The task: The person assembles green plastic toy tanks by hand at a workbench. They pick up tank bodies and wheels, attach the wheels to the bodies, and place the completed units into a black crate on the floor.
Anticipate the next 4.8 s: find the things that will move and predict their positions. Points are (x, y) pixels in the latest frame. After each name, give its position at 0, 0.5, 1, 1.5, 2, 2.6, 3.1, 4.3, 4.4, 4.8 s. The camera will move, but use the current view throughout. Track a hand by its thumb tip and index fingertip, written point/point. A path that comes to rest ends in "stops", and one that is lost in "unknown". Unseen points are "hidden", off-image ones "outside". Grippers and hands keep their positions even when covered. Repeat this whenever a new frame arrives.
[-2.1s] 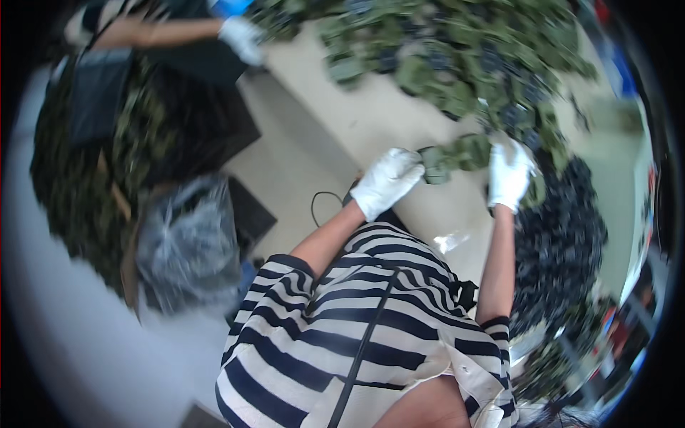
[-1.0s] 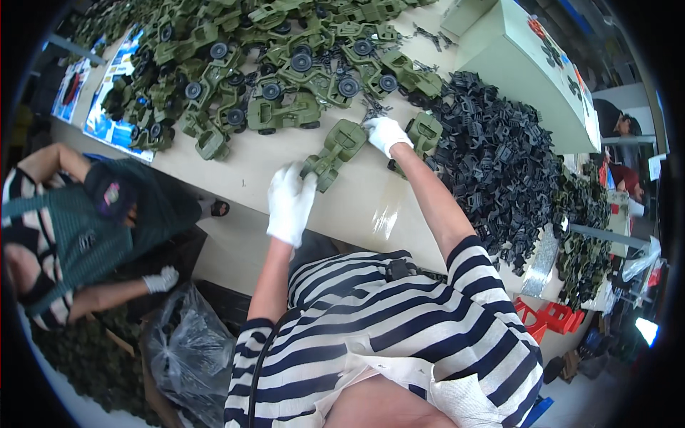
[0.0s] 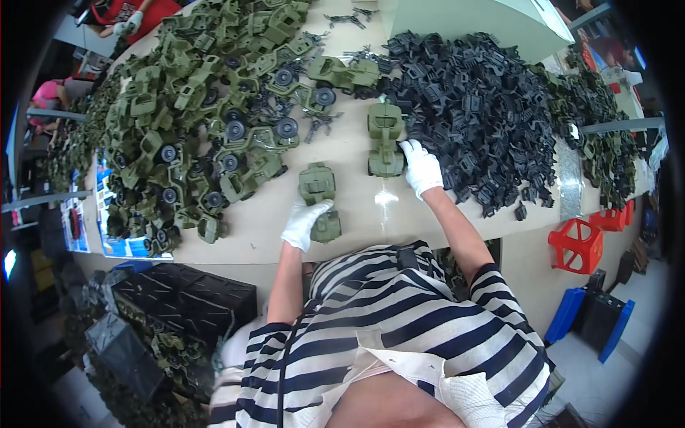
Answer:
green toy jeep: (319, 200) (318, 202) (338, 209) (337, 224) (335, 223) (363, 232) (315, 211) (333, 231) (339, 230) (368, 241)
black plastic bumper piece: hidden (398, 174) (411, 169) (399, 205) (404, 193) (388, 165) (408, 161) (364, 163) (369, 162) (378, 174)
left hand: (330, 202)/(325, 190) (326, 205)/(322, 192) (341, 216)/(344, 200) (341, 228)/(341, 206) (341, 225)/(340, 205) (369, 239)/(373, 208) (315, 205)/(320, 200) (337, 219)/(334, 200) (344, 221)/(342, 199) (381, 235)/(378, 201)
right hand: (408, 164)/(405, 146) (398, 186)/(404, 163) (422, 170)/(406, 164) (413, 212)/(399, 208) (396, 202)/(415, 192) (402, 170)/(382, 153) (417, 167)/(406, 157) (373, 164)/(360, 158) (380, 165)/(366, 157) (397, 179)/(376, 168)

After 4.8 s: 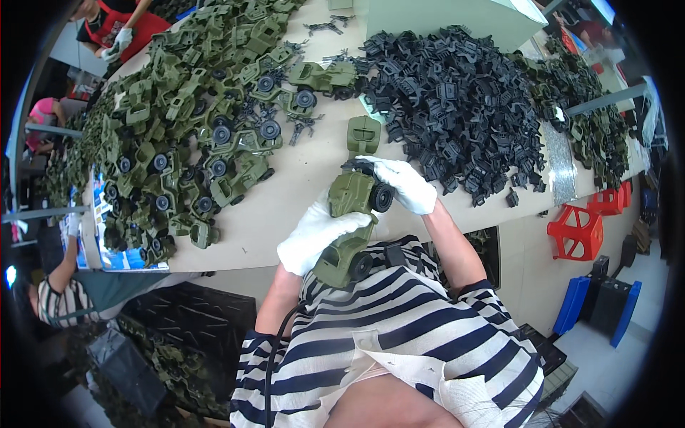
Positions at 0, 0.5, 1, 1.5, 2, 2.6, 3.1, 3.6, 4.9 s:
green toy jeep: (350, 228) (349, 231) (354, 222) (358, 223) (353, 229) (352, 241) (477, 246) hidden hidden
green toy jeep: (363, 142) (363, 142) (363, 142) (363, 142) (363, 142) (363, 142) (362, 150) (351, 183) (335, 208)
black plastic bumper piece: (359, 166) (357, 172) (360, 166) (359, 166) (351, 174) (343, 185) hidden hidden hidden
black plastic bumper piece: hidden hidden hidden hidden (422, 187) (422, 187) (422, 187) (424, 186) (397, 191)
left hand: (364, 222)/(360, 191) (364, 223)/(360, 193) (378, 211)/(362, 177) (376, 208)/(359, 178) (348, 206)/(326, 176) (343, 203)/(331, 178) (361, 162)/(332, 145) (351, 193)/(340, 200) (344, 206)/(335, 178)
right hand: (376, 168)/(357, 160) (377, 175)/(355, 169) (376, 158)/(359, 161) (374, 158)/(361, 164) (358, 188)/(348, 170) (351, 195)/(345, 179) (505, 217)/(510, 216) (424, 196)/(434, 191) (392, 201)/(397, 184)

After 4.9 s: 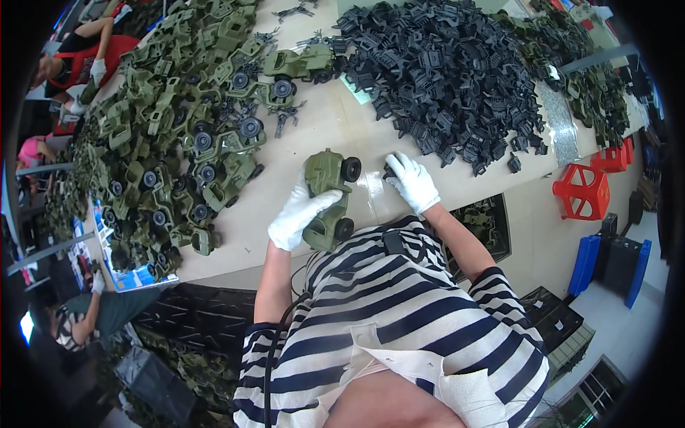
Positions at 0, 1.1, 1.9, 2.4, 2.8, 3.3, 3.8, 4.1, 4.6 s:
green toy jeep: (327, 199) (350, 211) (359, 202) (354, 215) (413, 179) hidden hidden hidden hidden
green toy jeep: (227, 141) (227, 141) (227, 141) (227, 141) (227, 141) (244, 138) (298, 145) (313, 210) (320, 200)
black plastic bumper piece: (392, 169) (360, 145) (351, 142) (337, 163) hidden hidden hidden hidden hidden
left hand: (337, 195)/(324, 165) (365, 200)/(350, 167) (375, 190)/(330, 153) (354, 186)/(329, 156) (328, 146)/(304, 126) (220, 129)/(204, 150) (324, 153)/(273, 130) (320, 185)/(284, 163) (320, 199)/(337, 185)
right hand: (389, 180)/(392, 162) (381, 145)/(356, 138) (373, 132)/(351, 138) (355, 172)/(343, 154) (441, 137)/(439, 128) (491, 171)/(499, 159) (388, 153)/(394, 132) (405, 156)/(408, 146) (442, 137)/(442, 135)

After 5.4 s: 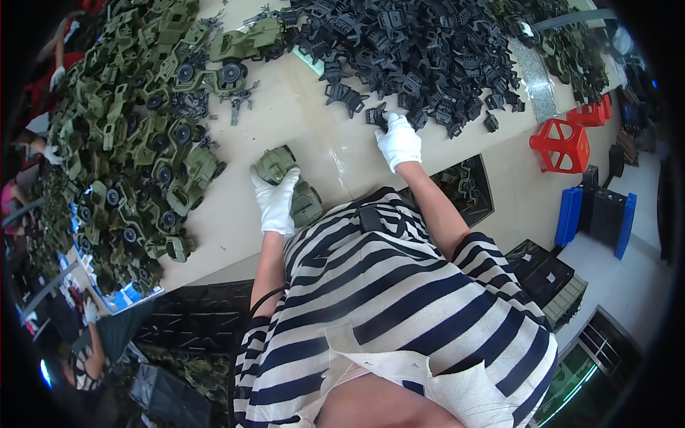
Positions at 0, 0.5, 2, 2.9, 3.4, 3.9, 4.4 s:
green toy jeep: (289, 186) (287, 183) (305, 193) (312, 190) (317, 193) (335, 186) (353, 142)
green toy jeep: (194, 180) (194, 180) (194, 180) (194, 180) (194, 180) (194, 180) (202, 165)
black plastic bumper piece: (377, 116) (369, 118) (305, 114) (305, 127) (293, 137) (321, 126) hidden
left hand: (296, 171)/(256, 162) (295, 169)/(269, 157) (315, 178)/(298, 141) (328, 175)/(298, 137) (302, 164)/(274, 128) (315, 146)/(303, 127) (222, 179)/(188, 150)
right hand: (376, 133)/(388, 116) (360, 125)/(365, 113) (320, 117)/(303, 110) (321, 111)/(304, 122) (310, 125)/(292, 117) (343, 129)/(336, 118) (374, 119)/(400, 110)

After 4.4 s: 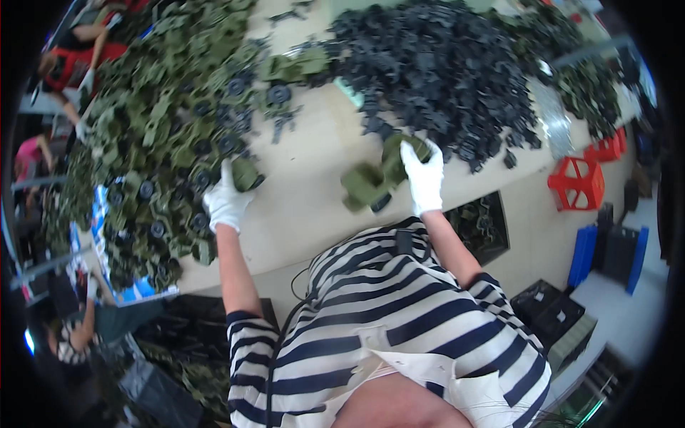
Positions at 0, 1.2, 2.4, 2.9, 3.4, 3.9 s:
green toy jeep: (238, 179) (311, 202) (349, 212) (352, 213) (356, 202) hidden
black plastic bumper piece: hidden (394, 170) (355, 151) (337, 158) (347, 146) hidden
left hand: (256, 194)/(227, 162) (323, 195)/(298, 161) (372, 198)/(350, 163) (351, 188)/(320, 149) (344, 160)/(332, 146) (217, 178)/(192, 168)
right hand: (404, 151)/(427, 145) (390, 178)/(396, 158) (373, 137)/(352, 143) (353, 146)/(336, 152) (374, 143)/(368, 137) (510, 184)/(524, 176)

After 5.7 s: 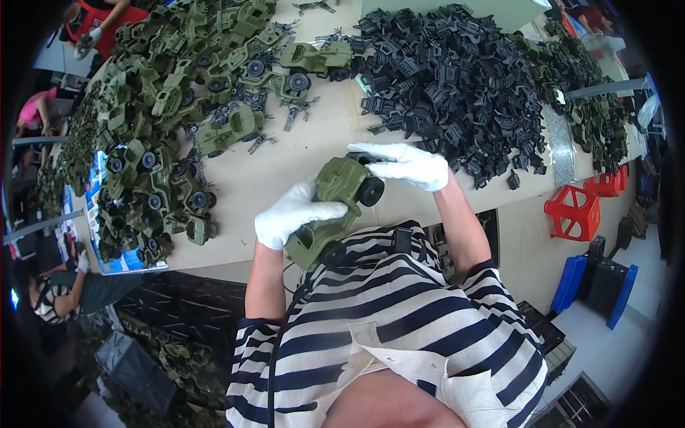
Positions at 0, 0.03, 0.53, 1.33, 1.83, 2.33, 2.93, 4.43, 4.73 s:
green toy jeep: (330, 212) (332, 213) (344, 217) (370, 211) (365, 216) (362, 221) (368, 178) hidden hidden
left hand: (346, 209)/(349, 185) (348, 211)/(351, 185) (361, 210)/(361, 191) (389, 201)/(339, 144) (358, 175)/(352, 158) (356, 178)/(353, 162) (383, 218)/(364, 136) (220, 146)/(204, 123) (221, 146)/(221, 128)
right hand: (363, 168)/(349, 150) (366, 170)/(350, 150) (383, 168)/(365, 150) (384, 156)/(369, 146) (368, 172)/(365, 154) (368, 176)/(368, 160) (398, 152)/(375, 138) (506, 214)/(524, 200) (427, 154)/(439, 144)

